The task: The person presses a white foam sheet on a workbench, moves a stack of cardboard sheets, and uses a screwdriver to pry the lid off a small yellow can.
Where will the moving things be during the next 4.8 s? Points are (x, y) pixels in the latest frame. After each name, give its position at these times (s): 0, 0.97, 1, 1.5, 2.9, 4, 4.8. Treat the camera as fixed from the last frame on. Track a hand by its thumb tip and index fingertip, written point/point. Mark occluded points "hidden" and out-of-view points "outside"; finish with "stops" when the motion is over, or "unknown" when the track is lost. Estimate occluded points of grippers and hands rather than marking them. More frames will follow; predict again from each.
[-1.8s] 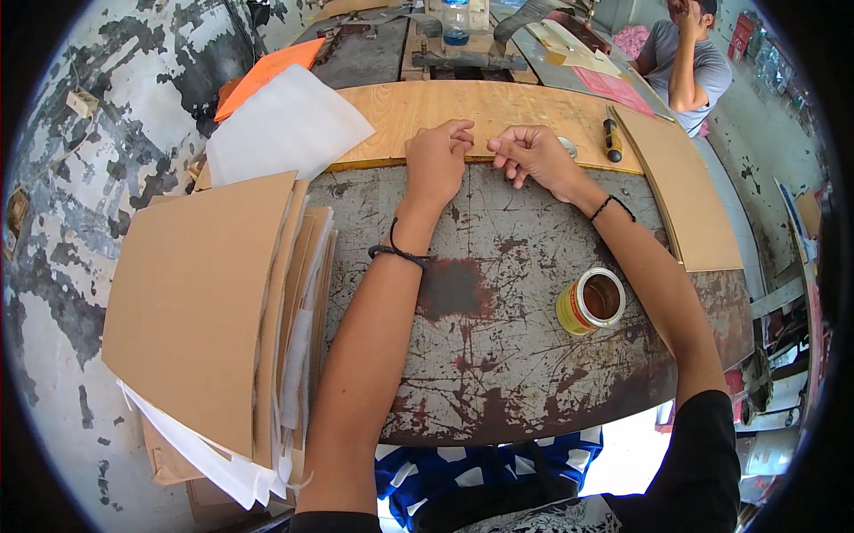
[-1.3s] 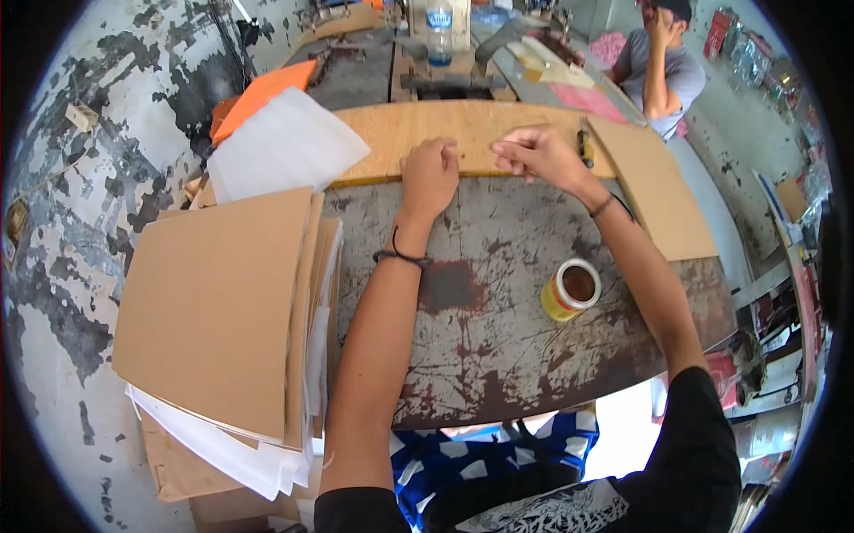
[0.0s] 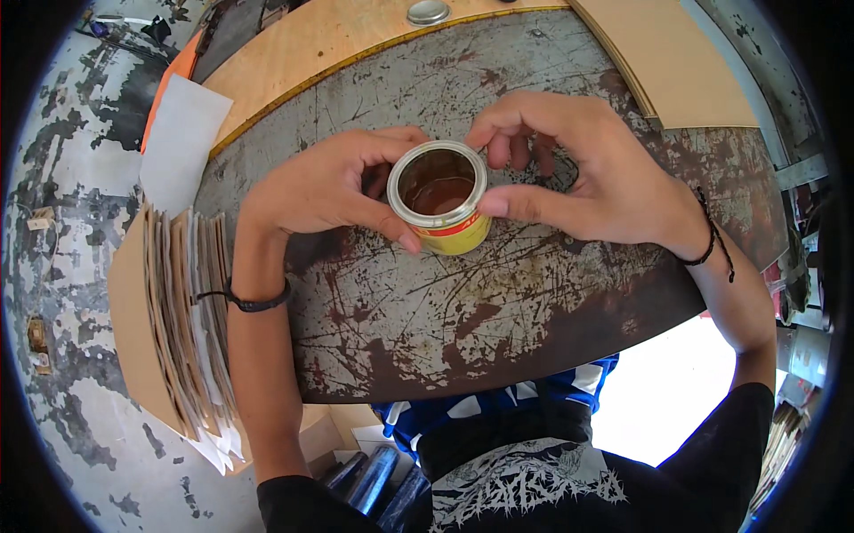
small yellow can: (442, 199) (539, 238) (544, 239) (573, 265) (565, 277) (508, 193) (518, 185)
left hand: (412, 258)/(445, 190) (498, 304)/(510, 214) (501, 307)/(514, 216) (518, 323)/(538, 244) (519, 310)/(562, 237) (485, 238)/(502, 171) (493, 234)/(491, 177)
right hand: (488, 212)/(482, 148) (531, 215)/(514, 181) (533, 215)/(520, 184) (551, 248)/(568, 210) (567, 256)/(560, 223) (508, 169)/(471, 143) (516, 166)/(475, 135)

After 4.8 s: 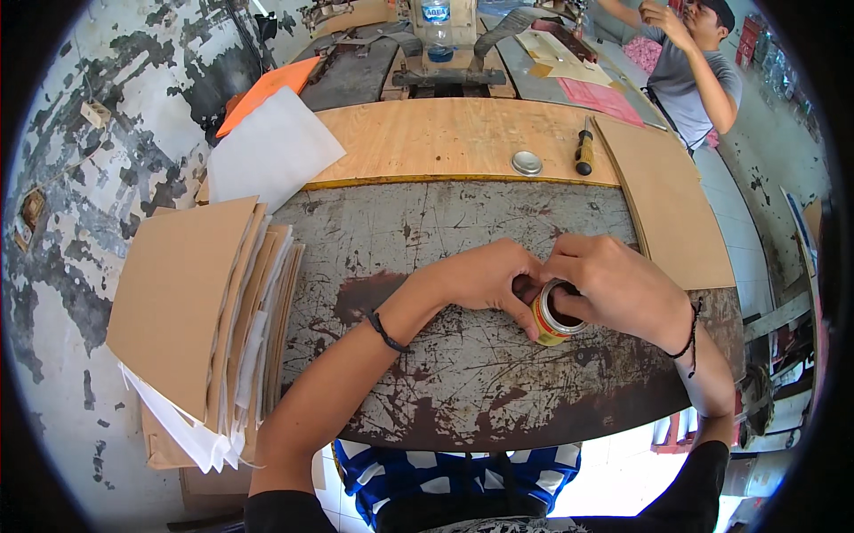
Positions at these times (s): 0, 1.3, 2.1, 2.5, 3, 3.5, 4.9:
small yellow can: (558, 313) (556, 312) (528, 269) (525, 273) (529, 273) (529, 271) (524, 262)
screwdriver with yellow and black handle: (584, 145) (589, 143) (634, 251) (607, 296) (600, 284) (593, 291) (575, 303)
left hand: (528, 343)/(534, 303) (524, 344)/(548, 299) (515, 303)/(526, 252) (510, 309)/(537, 249) (518, 311)/(532, 257) (519, 310)/(533, 255) (514, 300)/(527, 251)
right hand: (564, 300)/(545, 273) (579, 175)/(577, 161) (662, 278)/(658, 248) (631, 319)/(642, 295) (628, 307)/(633, 282) (618, 317)/(628, 291) (598, 351)/(618, 327)

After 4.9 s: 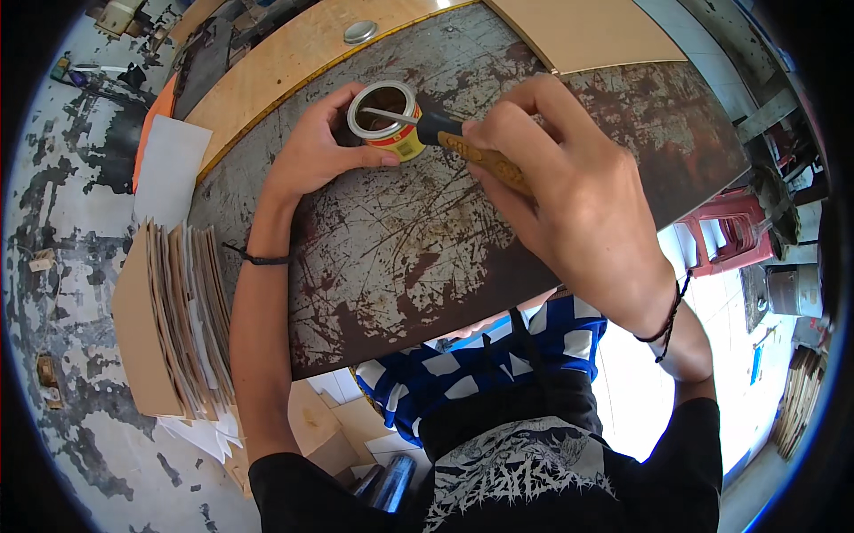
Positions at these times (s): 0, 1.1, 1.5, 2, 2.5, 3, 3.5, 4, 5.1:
screwdriver with yellow and black handle: (442, 131) (438, 122) (438, 116) (444, 113) (451, 100) (458, 74) (441, 57) (445, 33) (449, 47)
right hand: (494, 171)/(488, 128) (489, 148)/(490, 111) (498, 140)/(502, 104) (484, 139)/(481, 94) (479, 117)/(477, 82) (485, 66)/(480, 59) (470, 31)/(467, 35) outside/(465, 6) (465, 11)/(485, 18)

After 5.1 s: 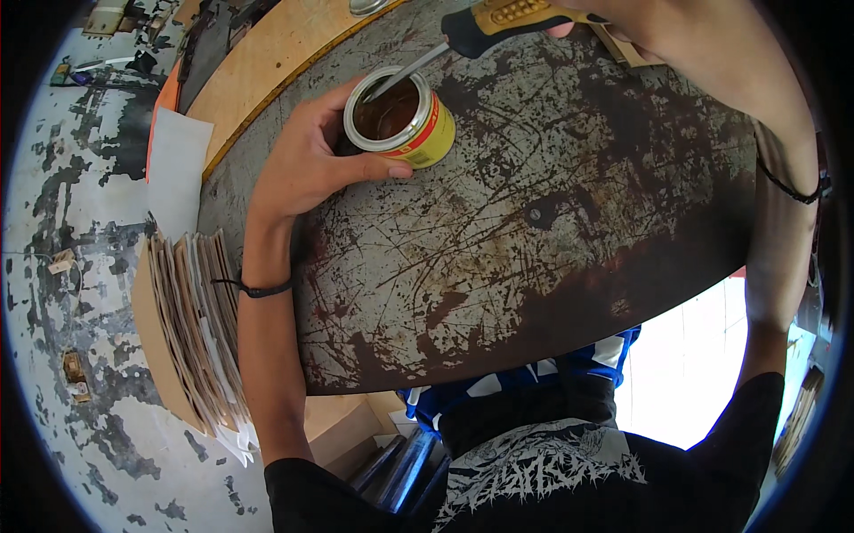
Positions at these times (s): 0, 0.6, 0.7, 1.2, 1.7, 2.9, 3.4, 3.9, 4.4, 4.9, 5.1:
small yellow can: (399, 117) (394, 125) (391, 126) (393, 121) (381, 131) (394, 122) (388, 121) stops
screwdriver with yellow and black handle: (475, 28) (469, 37) (462, 37) (465, 29) (437, 39) (464, 34) (461, 45) (465, 51) (480, 33) (489, 0) (490, 1)
left hand: (406, 177)/(406, 85) (406, 184)/(408, 95) (404, 184)/(407, 96) (394, 179)/(400, 86) (429, 183)/(409, 97) (438, 173)/(400, 92) (436, 174)/(394, 91) (428, 178)/(390, 92) (420, 181)/(393, 94) (395, 189)/(356, 69) (398, 186)/(361, 71)
right hand: outside outside/(521, 7) outside/(517, 7) outside (496, 27)/outside (494, 40)/(522, 12) (484, 29)/(510, 19) (485, 36)/(492, 20) (511, 7)/outside outside outside

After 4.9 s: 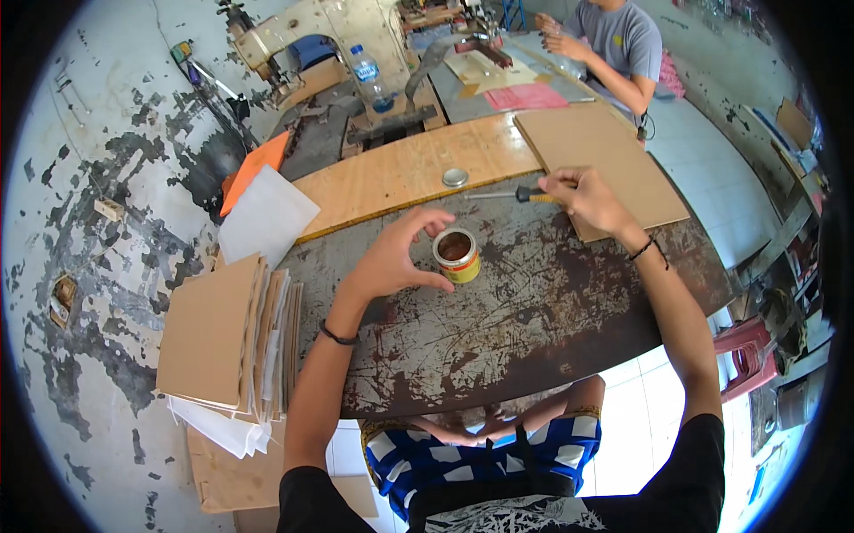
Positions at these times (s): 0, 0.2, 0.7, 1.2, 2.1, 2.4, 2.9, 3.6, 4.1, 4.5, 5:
small yellow can: (458, 256) (458, 256) (467, 255) (461, 263) (500, 295) (500, 300) (500, 292) (505, 291) (504, 290) stops
screwdriver with yellow and black handle: (524, 195) (525, 194) (481, 202) stops
left hand: (451, 292)/(449, 219) (453, 291)/(450, 221) (462, 284)/(464, 237) (467, 296)/(470, 239) (479, 327)/(493, 288) (483, 331)/(501, 290) (485, 324)/(503, 287) (493, 326)/(505, 281) (494, 324)/(504, 282) (494, 321)/(505, 282) (497, 319)/(500, 272)
right hand: (543, 183)/(548, 192) (541, 184)/(544, 191) (493, 204)/(498, 191) (489, 219)/(491, 209) (491, 278)/(493, 262) (499, 282)/(497, 267) (505, 274)/(495, 259) (503, 270)/(495, 256) (501, 271)/(496, 255) (505, 269)/(494, 255) (498, 262)/(495, 250)

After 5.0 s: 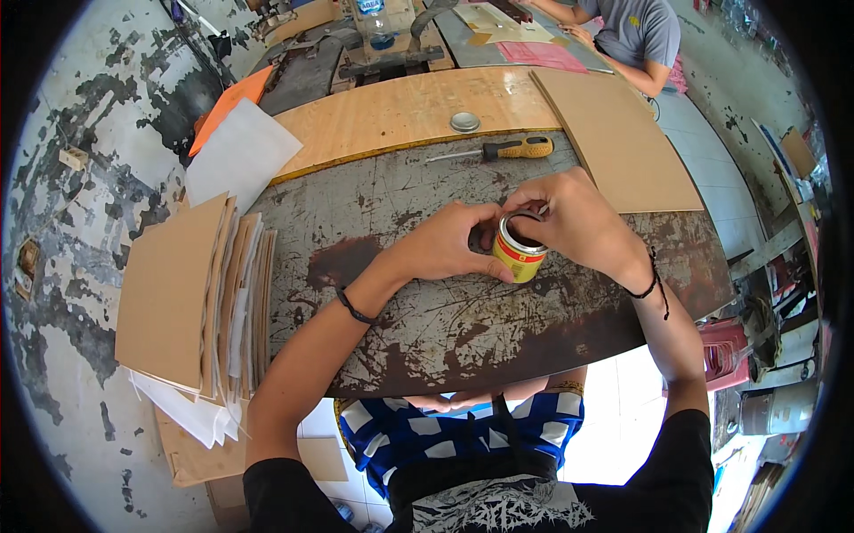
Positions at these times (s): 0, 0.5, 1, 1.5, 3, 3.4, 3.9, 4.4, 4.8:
small yellow can: (520, 248) (526, 244) (522, 242) (512, 236) (531, 235) (529, 237) (524, 230) stops
left hand: (509, 286)/(511, 232) (517, 282)/(511, 232) (517, 275)/(507, 230) (508, 264)/(501, 225) (530, 264)/(523, 218) (530, 267)/(523, 217) (518, 260)/(509, 225) (522, 259)/(501, 228) (519, 254)/(505, 222)
right hand: (520, 221)/(516, 207) (522, 222)/(518, 205) (521, 220)/(510, 200) (517, 211)/(509, 196) (522, 213)/(527, 200) (524, 214)/(529, 202) (542, 212)/(529, 194) (522, 208)/(521, 196) (521, 206)/(518, 194)

